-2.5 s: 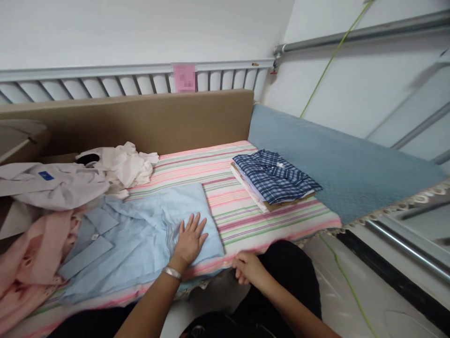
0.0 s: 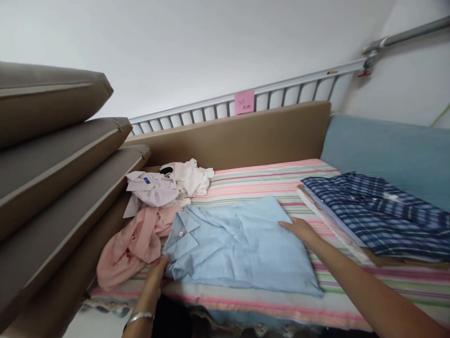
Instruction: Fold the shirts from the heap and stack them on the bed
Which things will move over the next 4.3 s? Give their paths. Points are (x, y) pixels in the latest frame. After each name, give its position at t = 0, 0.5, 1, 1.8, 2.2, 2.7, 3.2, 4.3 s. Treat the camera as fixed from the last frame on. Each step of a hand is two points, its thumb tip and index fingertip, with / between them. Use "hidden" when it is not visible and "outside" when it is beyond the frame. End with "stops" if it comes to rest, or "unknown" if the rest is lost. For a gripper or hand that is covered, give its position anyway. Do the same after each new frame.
light blue shirt: (238, 246) (236, 245) (230, 248) (266, 242) (267, 242) (270, 248) (266, 245) (258, 241)
left hand: (170, 252)/(171, 257) (178, 253)/(176, 255) (177, 250)/(174, 250) (279, 279)/(276, 256) (264, 283)/(272, 277) (275, 298)/(277, 299) (278, 285)/(284, 262) (279, 271)/(281, 261)
right hand: (278, 222)/(280, 225) (297, 259)/(296, 253) (271, 251)/(268, 235) (296, 233)/(284, 233) (302, 239)/(297, 234) (312, 258)/(307, 253) (295, 219)/(292, 214) (225, 199)/(229, 202)

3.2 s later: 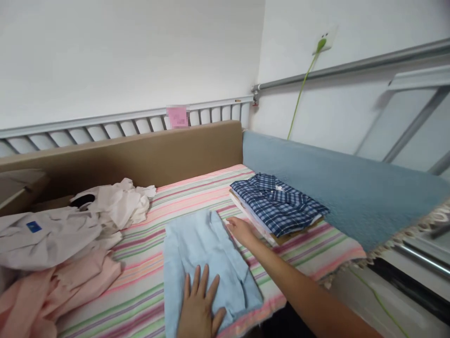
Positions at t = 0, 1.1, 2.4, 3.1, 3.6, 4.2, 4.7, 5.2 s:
light blue shirt: (205, 265) (199, 262) (207, 272) (205, 273) (202, 261) (171, 285) (165, 284) (178, 301)
left hand: (219, 307)/(220, 277) (219, 288)/(219, 276) (206, 302)/(207, 279) (165, 258)/(163, 255) (179, 227)/(177, 228) (114, 322)/(113, 326) (131, 283)/(132, 286) (134, 287)/(140, 285)
right hand: (227, 226)/(225, 221) (165, 223)/(169, 224) (255, 266)/(250, 262) (245, 256)/(247, 266) (233, 264)/(229, 256) (185, 233)/(176, 227) (214, 265)/(214, 271) (212, 257)/(209, 254)

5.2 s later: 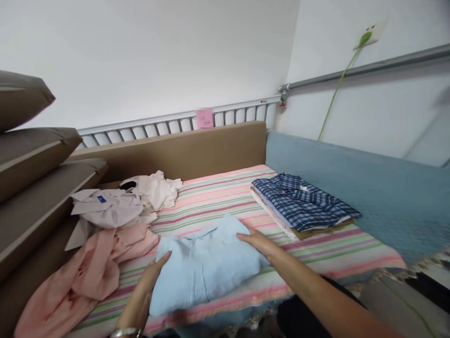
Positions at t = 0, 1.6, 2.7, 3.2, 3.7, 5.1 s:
light blue shirt: (207, 265) (231, 265) (232, 252) (242, 206) (296, 189) (301, 209)
left hand: (174, 249)/(176, 250) (195, 234)/(192, 238) unknown
right hand: (236, 236)/(233, 234) (253, 224)/(250, 222) (253, 228)/(252, 227) (273, 207)/(267, 205) (339, 194)/(336, 190) (344, 207)/(340, 207)

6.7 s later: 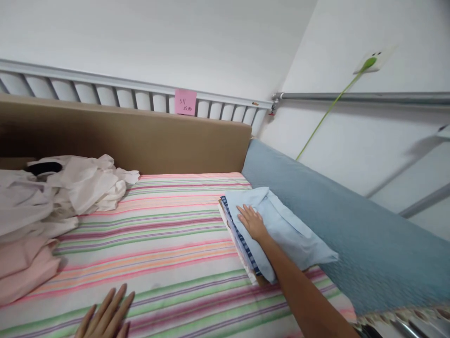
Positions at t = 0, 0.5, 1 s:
right hand: (239, 216)/(237, 208) (232, 203)/(234, 197) (240, 212)/(241, 204)

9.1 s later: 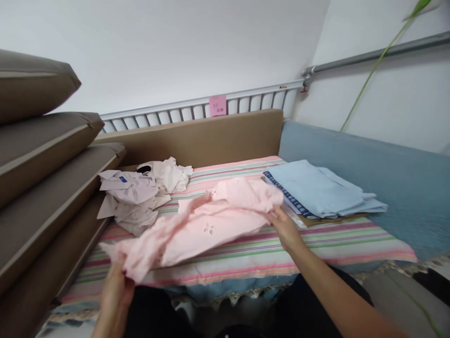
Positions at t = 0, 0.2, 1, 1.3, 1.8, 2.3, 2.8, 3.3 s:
pink eyelet shirt: (200, 225) (198, 251) (201, 256) (204, 253) (219, 245) (222, 245) (243, 246) (239, 251)
left hand: (127, 255)/(129, 250) (141, 279)/(141, 271) (130, 292)/(127, 291) (153, 263)/(156, 265) (240, 293)/(241, 293) unknown
right hand: (265, 213)/(263, 209) (267, 240)/(265, 240) (270, 254)/(267, 253) (258, 252)/(255, 236) (214, 270)/(205, 263) (208, 257)/(203, 257) (285, 230)/(279, 233) (276, 230)/(271, 223)

